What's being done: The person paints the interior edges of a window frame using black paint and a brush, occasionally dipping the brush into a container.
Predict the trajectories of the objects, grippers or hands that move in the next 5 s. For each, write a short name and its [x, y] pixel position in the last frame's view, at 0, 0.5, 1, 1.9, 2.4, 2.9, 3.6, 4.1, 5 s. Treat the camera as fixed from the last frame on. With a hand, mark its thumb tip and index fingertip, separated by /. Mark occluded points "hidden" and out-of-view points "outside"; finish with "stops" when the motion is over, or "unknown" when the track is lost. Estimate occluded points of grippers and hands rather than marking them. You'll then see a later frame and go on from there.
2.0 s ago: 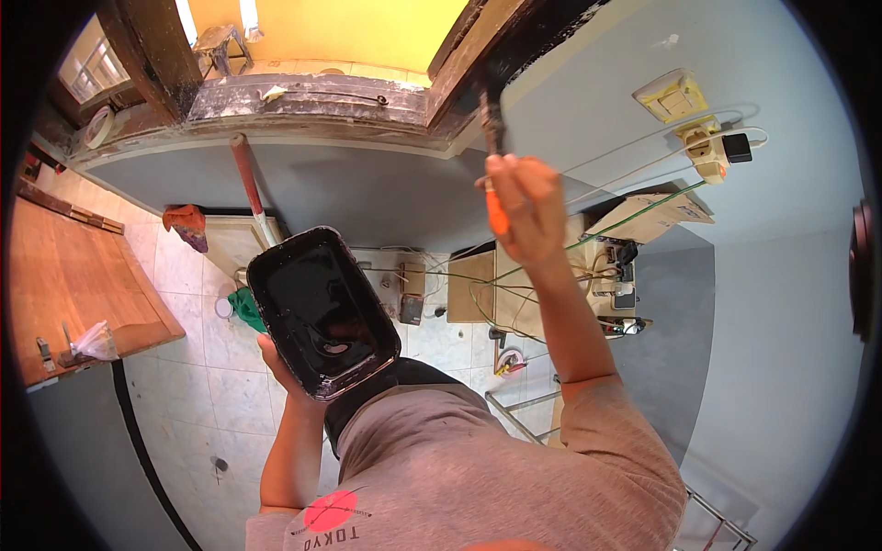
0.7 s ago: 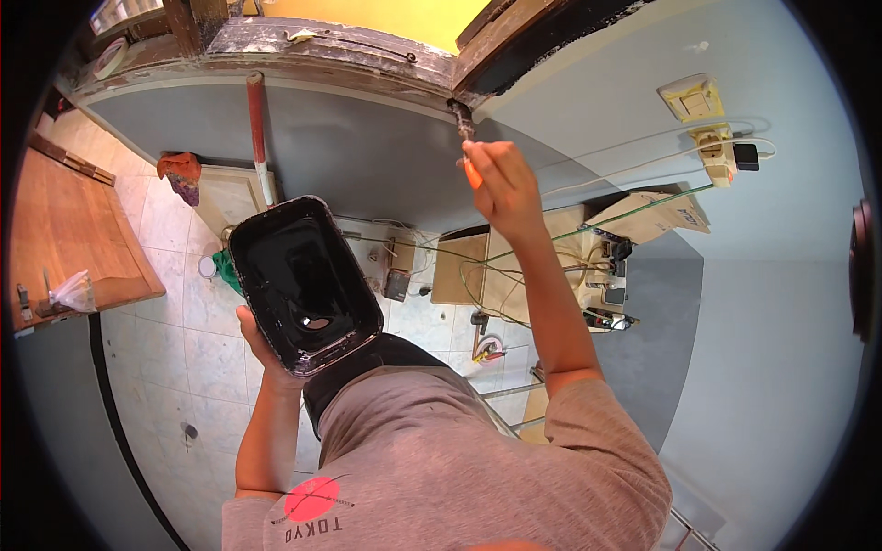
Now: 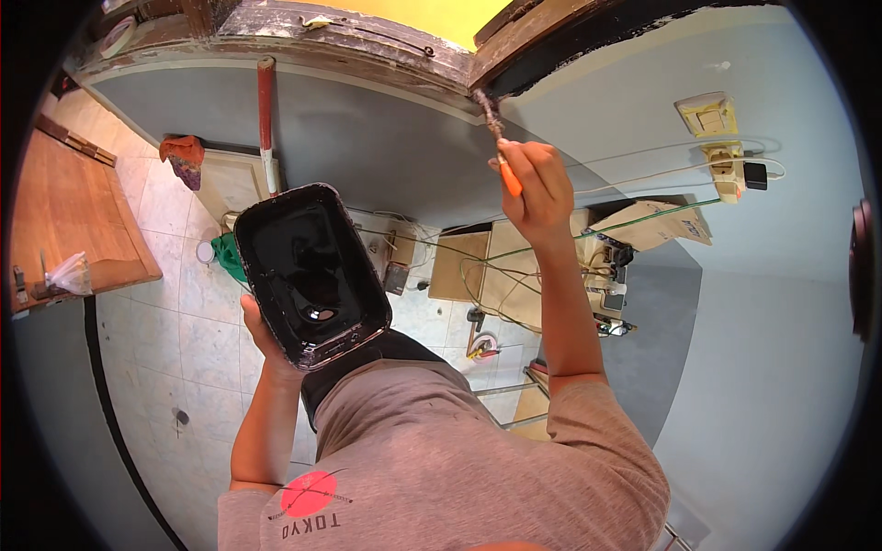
black rectangular paint container: [313, 277] hidden hidden [312, 267] [314, 265] [315, 264] [313, 258] stops
right hand: [504, 158]/[503, 138] [495, 161]/[496, 139] [495, 163]/[500, 140] [492, 164]/[492, 147] [494, 160]/[494, 143] [496, 159]/[499, 142] [492, 159]/[499, 140] [493, 156]/[502, 137] [485, 162]/[502, 148]

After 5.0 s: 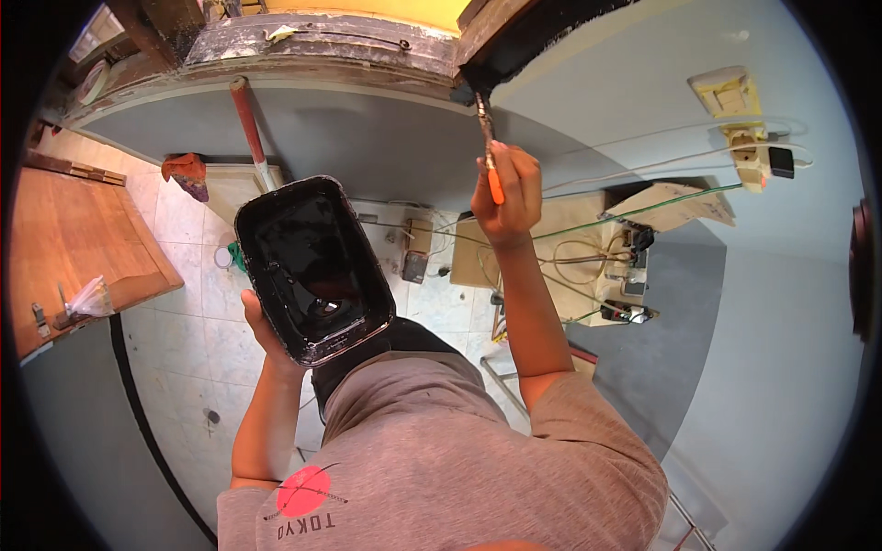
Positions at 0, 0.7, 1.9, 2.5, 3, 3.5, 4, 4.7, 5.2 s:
orange-handled paintbrush: [489, 143] [483, 150] [593, 114] [612, 8] [631, 2] [655, 1] [658, 13] [639, 26] [630, 24]
black rectangular paint container: [316, 270] [311, 263] [270, 199] [222, 177] [219, 167] [224, 164] [227, 170] [227, 175] [232, 178]
left hand: [236, 289]/[296, 247] [223, 285]/[294, 227] [169, 204]/[271, 150] [144, 166]/[233, 126] [142, 153]/[238, 119] [148, 145]/[244, 114] [151, 149]/[244, 119] [150, 157]/[250, 122] [154, 157]/[257, 125]
right hand: [477, 158]/[492, 142] [469, 177]/[485, 161] [559, 173]/[592, 157] [544, 29]/[604, 18] [551, 12]/[617, 5] [587, 10]/[648, 12] [589, 28]/[649, 26] [568, 49]/[639, 44] [561, 54]/[622, 46]

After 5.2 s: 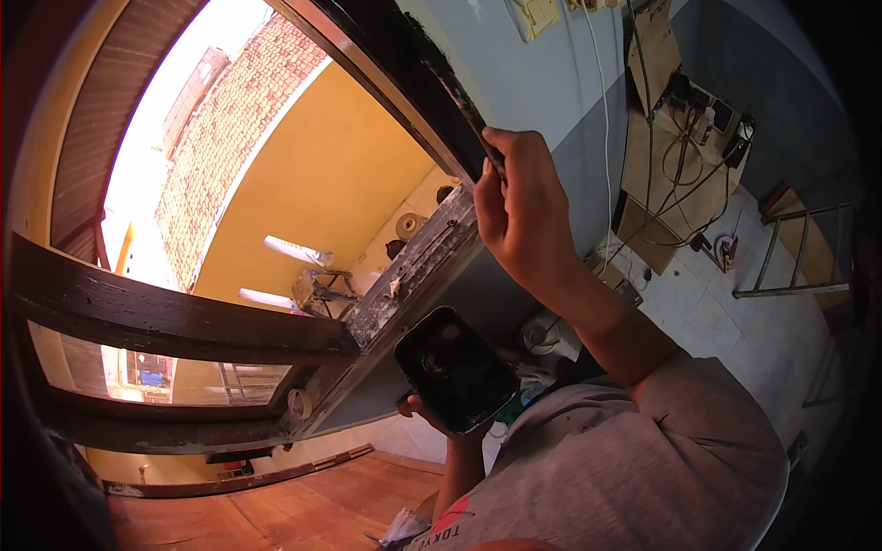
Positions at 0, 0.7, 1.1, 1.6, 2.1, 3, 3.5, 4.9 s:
orange-handled paintbrush: [474, 118] [482, 132] [483, 127] [494, 132] [487, 124] [498, 141] [501, 144] [509, 167]
black rectangular paint container: [456, 372] [458, 370] [460, 365] [465, 361] [470, 363] [476, 365] [480, 364] [490, 371]
left hand: [402, 400]/[441, 338] [403, 400]/[440, 339] [405, 393]/[444, 329] [412, 389]/[450, 325] [416, 390]/[452, 326] [421, 393]/[459, 328] [428, 391]/[463, 327] [436, 400]/[467, 340]
right hand: [490, 172]/[490, 136] [497, 175]/[496, 146] [502, 175]/[503, 142] [509, 169]/[509, 140] [509, 169]/[507, 136] [511, 189]/[514, 150] [521, 189]/[520, 157] [529, 206]/[527, 180]

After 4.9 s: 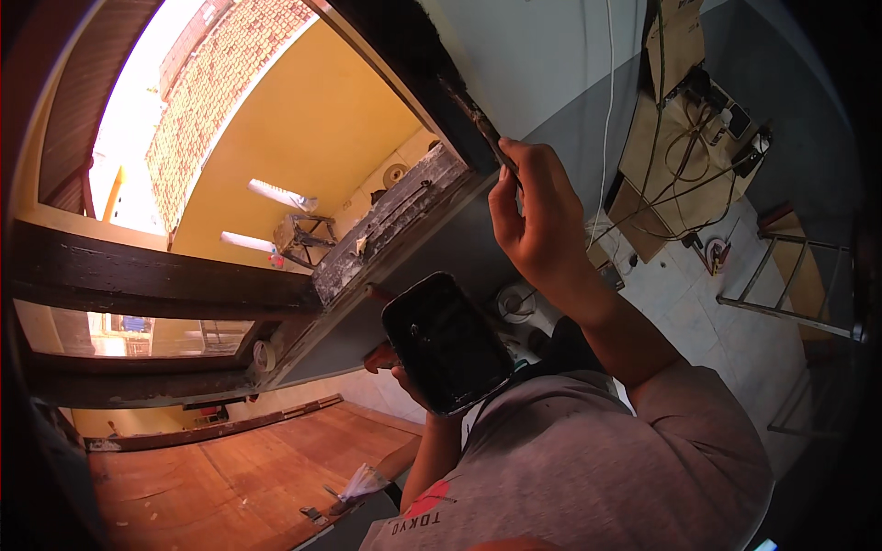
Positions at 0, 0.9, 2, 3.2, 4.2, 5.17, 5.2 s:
orange-handled paintbrush: [487, 129] [501, 144] [504, 142] [499, 145] [509, 160] [525, 162] [525, 164]
right hand: [505, 175]/[505, 146] [516, 180]/[518, 153] [517, 180]/[519, 153] [524, 188]/[524, 162] [520, 188]/[522, 166] [541, 176]/[535, 168] [540, 178]/[536, 170]

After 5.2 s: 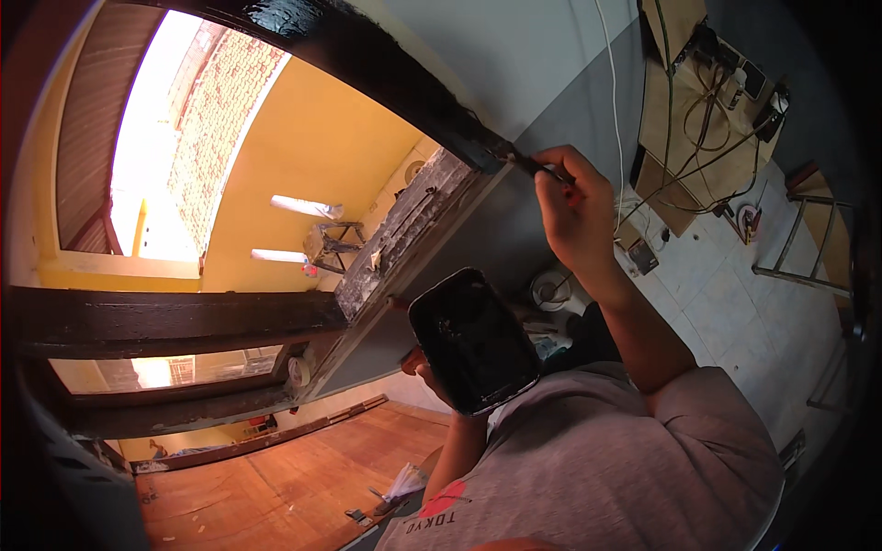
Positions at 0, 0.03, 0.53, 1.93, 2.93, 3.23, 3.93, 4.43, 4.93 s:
orange-handled paintbrush: [521, 160] [522, 163] [528, 171] [504, 168] [490, 150] [502, 159] [511, 179] [508, 180] [523, 177]
right hand: [540, 173]/[533, 165] [540, 176]/[534, 167] [534, 188]/[531, 176] [508, 192]/[516, 181] [503, 185]/[516, 178] [515, 191]/[524, 186] [521, 214]/[532, 212] [517, 216]/[528, 213] [532, 212]/[539, 210]

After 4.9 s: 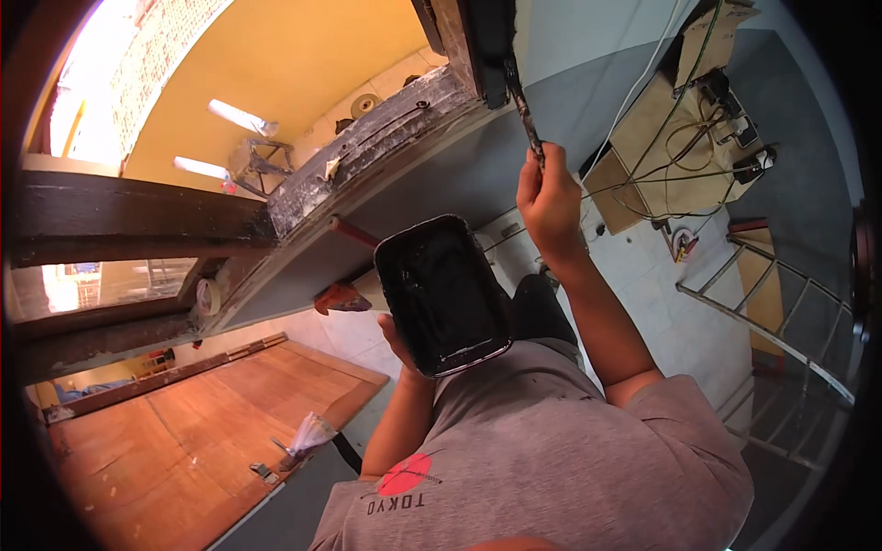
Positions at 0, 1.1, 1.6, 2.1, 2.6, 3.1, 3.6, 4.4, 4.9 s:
orange-handled paintbrush: [528, 124] [515, 131] [515, 140] [520, 128] [519, 134] [522, 142] [527, 141] [526, 144] [528, 135]
right hand: [526, 161]/[534, 162] [512, 166]/[522, 163] [512, 174]/[523, 170] [516, 167]/[524, 166] [517, 170]/[524, 170] stops

